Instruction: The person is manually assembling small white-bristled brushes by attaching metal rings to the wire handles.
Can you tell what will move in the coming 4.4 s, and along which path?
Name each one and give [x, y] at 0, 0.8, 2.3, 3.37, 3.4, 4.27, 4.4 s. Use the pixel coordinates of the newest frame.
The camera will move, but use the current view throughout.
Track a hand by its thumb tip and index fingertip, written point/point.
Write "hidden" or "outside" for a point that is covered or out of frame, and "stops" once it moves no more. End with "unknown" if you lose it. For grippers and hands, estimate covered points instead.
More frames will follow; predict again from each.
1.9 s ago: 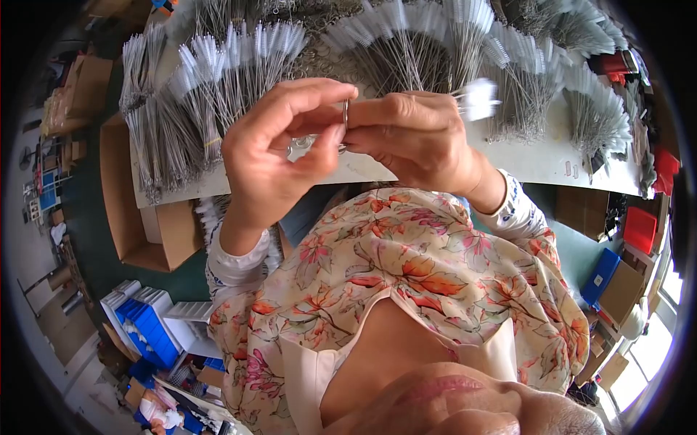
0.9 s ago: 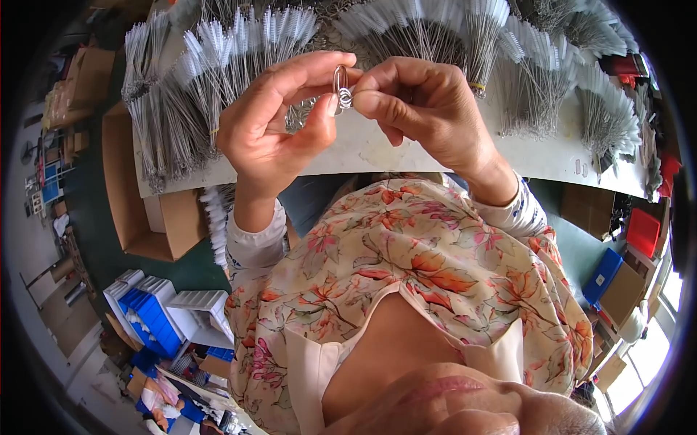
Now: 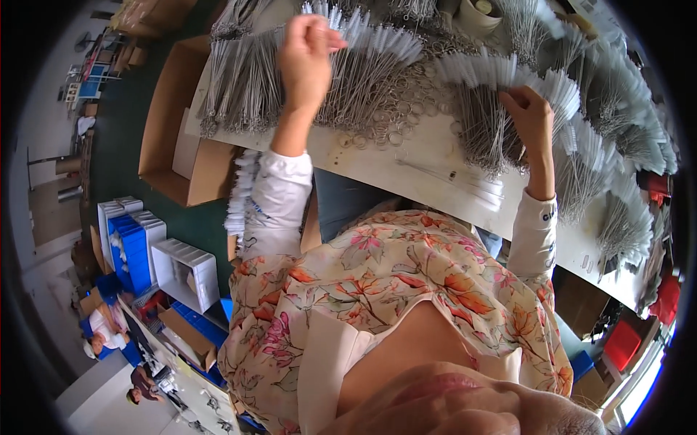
metal split ring: hidden hidden hidden [407, 154] [407, 154] [429, 141] [441, 132]
bunch of white-bristled wire brushes: hidden hidden [470, 143] [556, 232] [565, 241] [434, 159] [445, 156]
left hand: [325, 23]/[327, 21] [224, 70]/[225, 71] [515, 105]/[522, 101] [439, 154]/[428, 142] [420, 138]/[407, 130] [415, 135]/[431, 125] [430, 134]/[445, 115]
right hand: [506, 94]/[510, 89] [571, 150]/[572, 148] [566, 130]/[557, 103] [512, 209]/[510, 209] [520, 214]/[520, 212] [439, 162]/[433, 163] [452, 156]/[440, 159]

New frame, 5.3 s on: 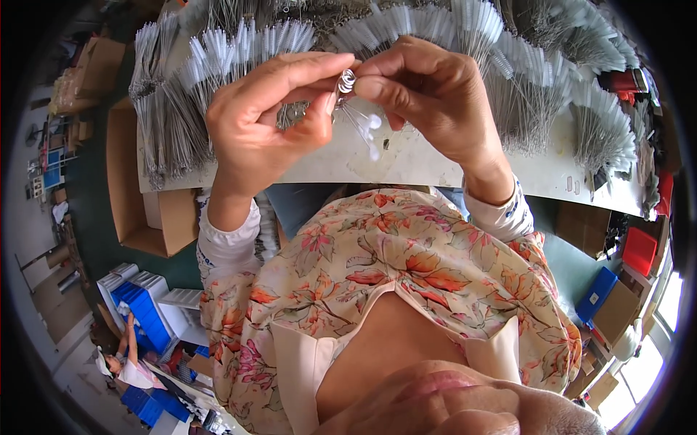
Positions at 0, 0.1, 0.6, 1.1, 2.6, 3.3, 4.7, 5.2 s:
metal split ring: [339, 89] [345, 91] [362, 70] [355, 76] [360, 96] [362, 81] [356, 72] [318, 99]
bunch of small white wire brushes: [359, 121] [364, 118] [364, 101] [368, 127] [372, 147] [374, 124] [361, 101] [357, 127]
bunch of white-bristled wire brushes: [350, 82] [356, 84] [367, 67] [366, 88] [371, 105] [366, 89] [369, 97] [350, 131]
left hand: [327, 90]/[345, 53] [331, 90]/[352, 58] [345, 71]/[363, 38] [345, 82]/[355, 43] [336, 99]/[353, 64] [342, 87]/[352, 48] [336, 65]/[353, 57] [303, 89]/[318, 75]
right hand: [362, 87]/[360, 78] [370, 87]/[364, 86] [385, 70]/[374, 70] [380, 98]/[370, 97] [387, 110]/[377, 105] [379, 90]/[376, 78] [383, 91]/[371, 87] [342, 103]/[334, 100]

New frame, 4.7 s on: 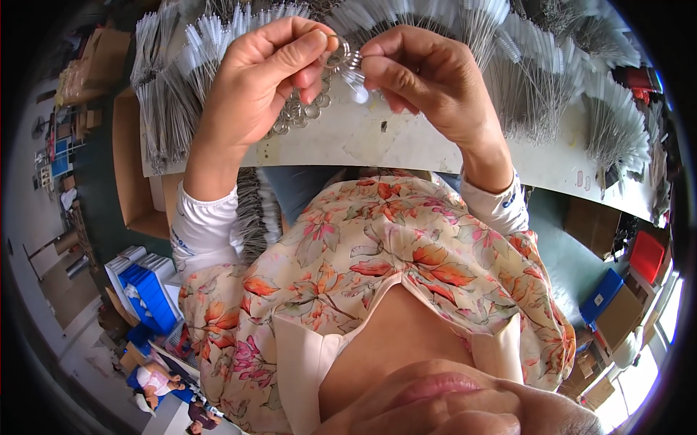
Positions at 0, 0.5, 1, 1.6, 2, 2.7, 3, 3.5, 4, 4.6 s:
metal split ring: [338, 50] [301, 76] hidden hidden hidden hidden hidden hidden hidden hidden
bunch of small white wire brushes: [354, 82] [338, 116] [282, 181] [268, 198] hidden hidden hidden hidden hidden hidden
bunch of white-bristled wire brushes: [356, 76] [334, 113] [281, 180] [268, 198] hidden hidden hidden hidden hidden hidden
left hand: [317, 43]/[338, 35] [282, 70]/[301, 55] [157, 160]/[175, 144] [279, 207]/[276, 204] [204, 85]/[218, 73] [196, 21]/[197, 26] outside outside outside outside
right hand: [370, 69]/[359, 66] [325, 82]/[318, 80] [270, 121]/[265, 110] [344, 119]/[343, 117] [369, 62]/[369, 58] outside outside outside outside [561, 11]/[566, 17]

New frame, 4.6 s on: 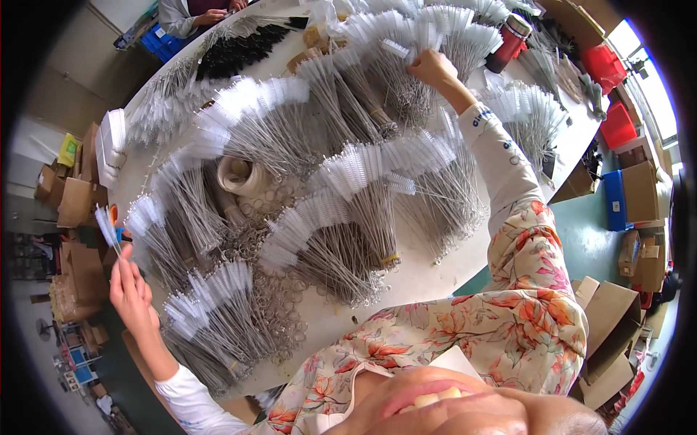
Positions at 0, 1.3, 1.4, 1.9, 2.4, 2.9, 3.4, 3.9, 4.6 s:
bunch of large white wire brushes: [113, 239] [340, 341] [365, 332] [468, 225] [453, 254] [336, 311] [307, 365] [357, 338] [288, 365]
metal split ring: hidden hidden hidden hidden hidden [276, 284] [298, 322] [296, 334] [282, 328]
left hand: [122, 261]/[127, 247] [338, 311]/[330, 322] [360, 306]/[359, 309] [374, 318]/[370, 307] [309, 296]/[305, 293] [270, 303]/[273, 302] [286, 347]/[284, 343] [295, 364]/[283, 351] [277, 363]/[268, 351]
right hand: [409, 71]/[416, 68] [359, 279]/[340, 283] [361, 270]/[344, 278] [438, 268]/[436, 269] [400, 289]/[400, 284] [343, 312]/[338, 309] [313, 366]/[307, 363] [313, 366]/[304, 368] [295, 364]/[291, 355]

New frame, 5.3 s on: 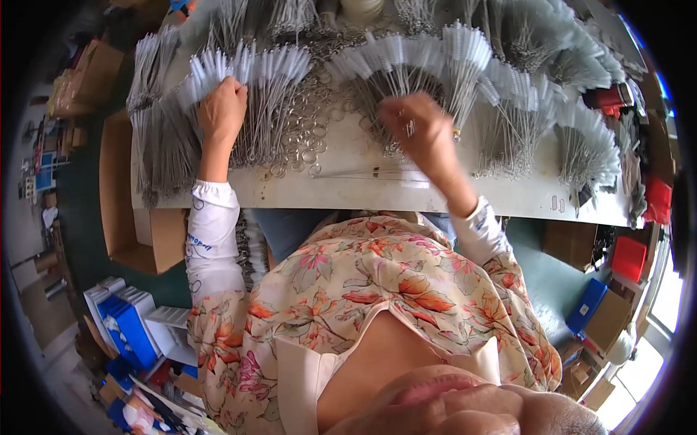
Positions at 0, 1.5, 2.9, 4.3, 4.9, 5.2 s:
bunch of large white wire brushes: [387, 176] [387, 176] [387, 176] [409, 169] [369, 177] [374, 171]
metal split ring: [315, 171] [315, 171] hidden [321, 165] [342, 143] [349, 129]
bunch of white-bristled wire brushes: hidden hidden [396, 183] [416, 179] [360, 165] [353, 133]
left hand: [243, 88]/[236, 91] [162, 127]/[162, 129] [417, 145]/[426, 125] [319, 163]/[316, 166] [333, 149]/[345, 133] [336, 141]/[345, 113]
right hand: [388, 117]/[391, 113] [597, 114]/[598, 105] [442, 86]/[425, 85] [357, 186]/[357, 181] [366, 160]/[358, 165] [365, 133]/[355, 137]

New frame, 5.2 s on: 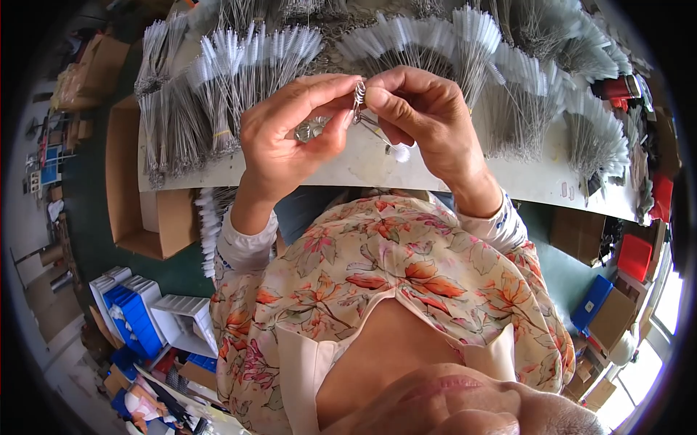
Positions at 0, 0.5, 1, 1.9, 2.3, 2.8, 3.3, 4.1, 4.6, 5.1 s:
bunch of large white wire brushes: [383, 138] [379, 124] [423, 82] [410, 89] [236, 145] [225, 239] [242, 206] hidden hidden hidden
metal split ring: [358, 94] [344, 91] [250, 168] [233, 160] [254, 59] hidden hidden hidden hidden hidden
bunch of white-bristled wire brushes: [363, 98] [372, 115] [412, 86] [401, 91] [240, 141] [225, 240] [242, 206] hidden hidden hidden
left hand: [345, 107]/[354, 77] [342, 83]/[349, 67] [287, 125]/[280, 122] [252, 106]/[265, 112] [157, 96]/[185, 77] [271, 198]/[268, 186] [280, 220]/[275, 211] [207, 16]/[207, 19] outside outside
right hand: [375, 96]/[364, 102] [367, 93]/[363, 88] [347, 121]/[340, 103] [331, 113]/[325, 106] [263, 90]/[265, 72] [286, 176]/[282, 174] [324, 153]/[322, 155] outside/[486, 0] outside outside

